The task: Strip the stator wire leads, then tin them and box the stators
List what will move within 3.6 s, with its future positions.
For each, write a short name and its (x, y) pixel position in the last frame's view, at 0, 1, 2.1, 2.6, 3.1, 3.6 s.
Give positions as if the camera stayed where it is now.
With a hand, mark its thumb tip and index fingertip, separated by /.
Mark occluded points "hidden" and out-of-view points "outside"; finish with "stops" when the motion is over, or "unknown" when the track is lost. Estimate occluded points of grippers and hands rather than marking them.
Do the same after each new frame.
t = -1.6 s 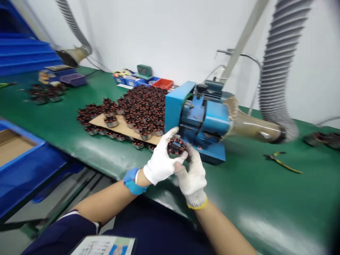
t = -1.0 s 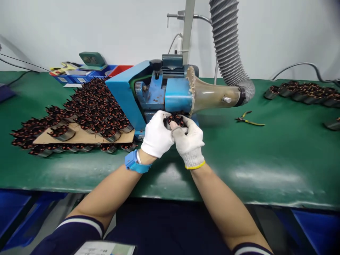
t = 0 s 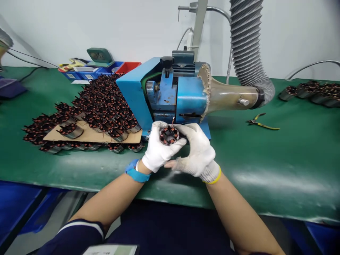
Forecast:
copper-wound stator: (169, 135) (177, 145) (182, 134) (177, 143) (180, 147) (178, 145)
left hand: (186, 141)/(168, 129) (190, 151)/(176, 132) (186, 138)/(180, 125) (192, 153)/(178, 134) (189, 159)/(187, 138) (186, 153)/(183, 134)
right hand: (163, 164)/(172, 128) (221, 120)/(214, 128) (189, 115)/(185, 120) (199, 147)/(196, 135) (198, 155)/(196, 129) (189, 151)/(187, 132)

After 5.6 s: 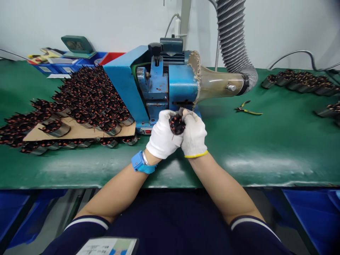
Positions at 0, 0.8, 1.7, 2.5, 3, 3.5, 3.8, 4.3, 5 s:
copper-wound stator: (177, 124) (167, 126) (176, 119) (108, 159) (89, 181) outside outside outside hidden
copper-wound stator: hidden hidden hidden hidden hidden (36, 151) (27, 152) (81, 172) (170, 125)
left hand: (184, 128)/(173, 115) (182, 129)/(166, 113) (180, 124)/(171, 109) (111, 156)/(130, 146) (124, 181)/(111, 162) (16, 162)/outside (48, 155)/(27, 147) (95, 171)/(74, 165) (170, 139)/(158, 95)
right hand: (186, 112)/(180, 113) (200, 112)/(195, 117) (181, 106)/(180, 109) (168, 140)/(161, 144) (159, 146)/(156, 147) (153, 149)/(156, 149) (153, 149)/(154, 149) (145, 168)/(143, 162) (174, 136)/(172, 106)

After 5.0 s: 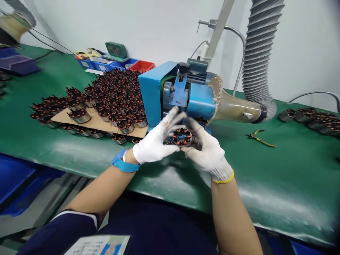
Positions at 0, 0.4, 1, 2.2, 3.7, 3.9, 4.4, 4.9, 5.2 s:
copper-wound stator: (182, 137) (182, 145) (188, 150) (197, 127) (181, 144) (179, 147) (183, 151) (182, 148) (187, 139)
left hand: (180, 151)/(178, 108) (190, 150)/(182, 132) (170, 137)/(164, 142) (205, 137)/(195, 123) (186, 154)/(183, 133) (187, 160)/(182, 136) (189, 154)/(187, 141) (186, 151)/(183, 137) (188, 143)/(187, 130)
right hand: (183, 149)/(188, 120) (179, 154)/(189, 133) (179, 157)/(193, 138) (188, 127)/(201, 125) (186, 156)/(188, 150) (230, 137)/(225, 147) (200, 135)/(196, 135) (191, 133)/(185, 132) (190, 122)/(187, 124)

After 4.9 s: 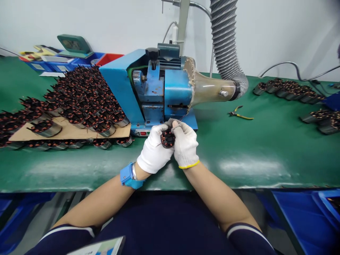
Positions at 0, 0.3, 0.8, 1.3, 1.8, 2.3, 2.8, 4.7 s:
copper-wound stator: (168, 138) (172, 129) (172, 136) (170, 140) (172, 142) (172, 126) (172, 134) (169, 123)
left hand: (173, 141)/(166, 127) (174, 132)/(169, 120) (175, 137)/(173, 125) (179, 143)/(172, 129) (181, 143)/(172, 129) (174, 130)/(170, 117) (178, 138)/(171, 123) (174, 123)/(167, 114)
right hand: (173, 122)/(168, 122) (171, 111)/(168, 114) (176, 116)/(171, 118) (179, 130)/(175, 125) (197, 120)/(195, 120) (176, 113)/(174, 113) (181, 120)/(177, 119) (176, 110)/(173, 110)

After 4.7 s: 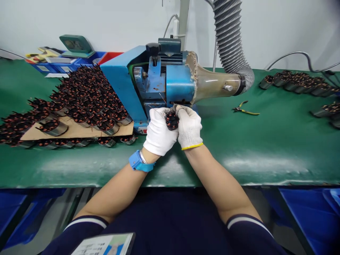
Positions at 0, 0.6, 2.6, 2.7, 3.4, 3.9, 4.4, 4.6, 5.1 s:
copper-wound stator: (172, 120) (176, 120) outside outside outside outside hidden hidden hidden
copper-wound stator: (52, 127) (52, 127) (52, 127) (52, 127) (64, 141) (169, 155) (184, 131) (181, 121) (180, 113)
left hand: (177, 120)/(169, 111) (180, 122)/(172, 111) (78, 150)/(58, 140) (77, 151)/(59, 141) (79, 140)/(69, 141) (155, 161)/(167, 144) (191, 145)/(182, 120) (188, 130)/(179, 110) (187, 120)/(180, 107)
right hand: (178, 106)/(175, 107) (181, 108)/(179, 108) (150, 163)/(152, 157) (150, 163)/(151, 157) (148, 165)/(147, 156) (171, 165)/(167, 141) (176, 135)/(188, 119) (174, 125)/(184, 111) (174, 115)/(184, 107)

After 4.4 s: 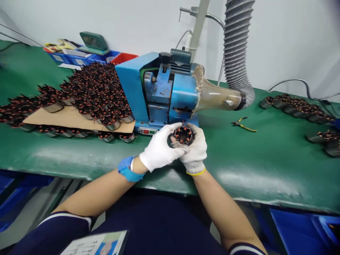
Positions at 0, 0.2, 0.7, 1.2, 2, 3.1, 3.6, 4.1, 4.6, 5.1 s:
copper-wound stator: (183, 137) (181, 128) (181, 119) (176, 139) (169, 133) (175, 143) (174, 132) (174, 127) (170, 134) (170, 141)
left hand: (187, 152)/(182, 126) (186, 136)/(181, 116) (187, 127)/(181, 114) (184, 154)/(184, 124) (179, 141)/(170, 121) (178, 144)/(175, 131) (178, 135)/(171, 125) (178, 128)/(172, 120) (175, 136)/(170, 126) (171, 132)/(170, 130)
right hand: (174, 140)/(188, 127) (173, 129)/(185, 118) (175, 121)/(185, 114) (171, 145)/(176, 128) unknown

